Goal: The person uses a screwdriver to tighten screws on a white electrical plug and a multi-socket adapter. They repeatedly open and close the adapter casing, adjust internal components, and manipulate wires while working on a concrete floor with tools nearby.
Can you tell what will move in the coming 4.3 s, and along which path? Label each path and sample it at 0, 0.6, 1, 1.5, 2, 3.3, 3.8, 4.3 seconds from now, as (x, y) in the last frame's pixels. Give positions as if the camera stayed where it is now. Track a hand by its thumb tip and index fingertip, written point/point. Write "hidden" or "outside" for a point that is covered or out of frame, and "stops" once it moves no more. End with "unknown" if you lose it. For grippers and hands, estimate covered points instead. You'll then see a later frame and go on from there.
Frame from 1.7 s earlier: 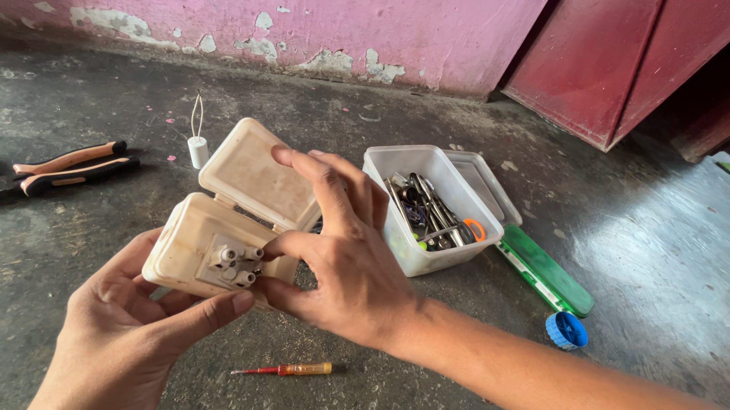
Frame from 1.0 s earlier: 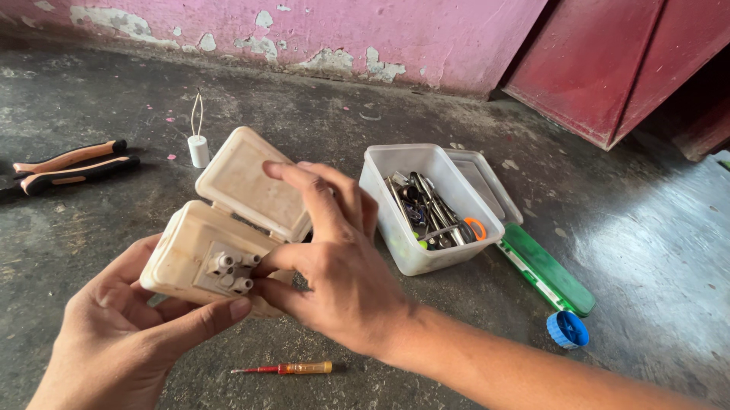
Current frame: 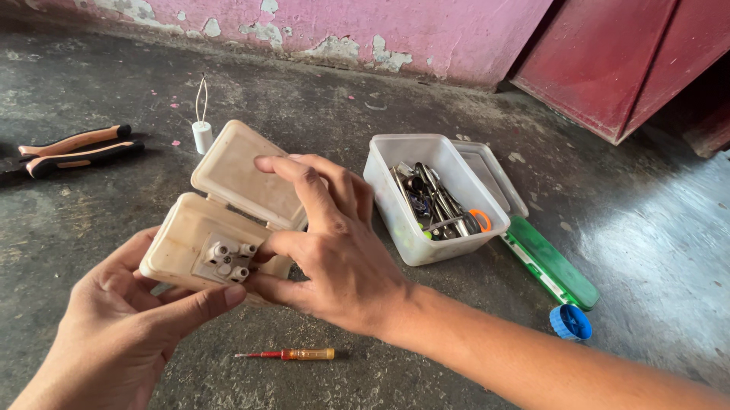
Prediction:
left hand: (222, 291)/(207, 234) (225, 289)/(204, 233) (224, 282)/(207, 226) (226, 281)/(213, 226) (229, 274)/(212, 225) (229, 282)/(212, 237) stops
right hand: (252, 294)/(273, 272) (252, 292)/(270, 263) (258, 284)/(273, 263) (262, 286)/(274, 265) (258, 279)/(270, 257) (255, 289)/(267, 264) stops

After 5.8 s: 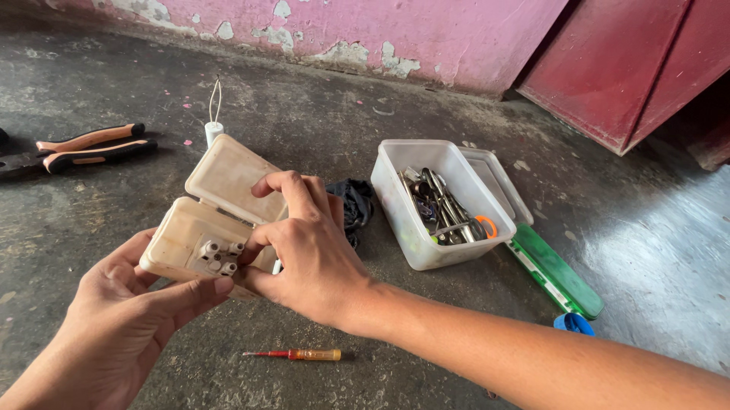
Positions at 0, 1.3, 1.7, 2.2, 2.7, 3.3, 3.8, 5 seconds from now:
left hand: (209, 278)/(205, 234) (203, 280)/(197, 235) (209, 281)/(200, 236) (207, 284)/(206, 233) (209, 285)/(201, 244) (202, 290)/(197, 251) (201, 282)/(193, 241) (204, 284)/(196, 242)
right hand: (242, 284)/(252, 267) (240, 288)/(251, 266) (240, 287)/(251, 267) (238, 286)/(248, 268) (244, 296)/(254, 277) (241, 296)/(247, 281) (237, 290)/(246, 269) (237, 292)/(246, 273)

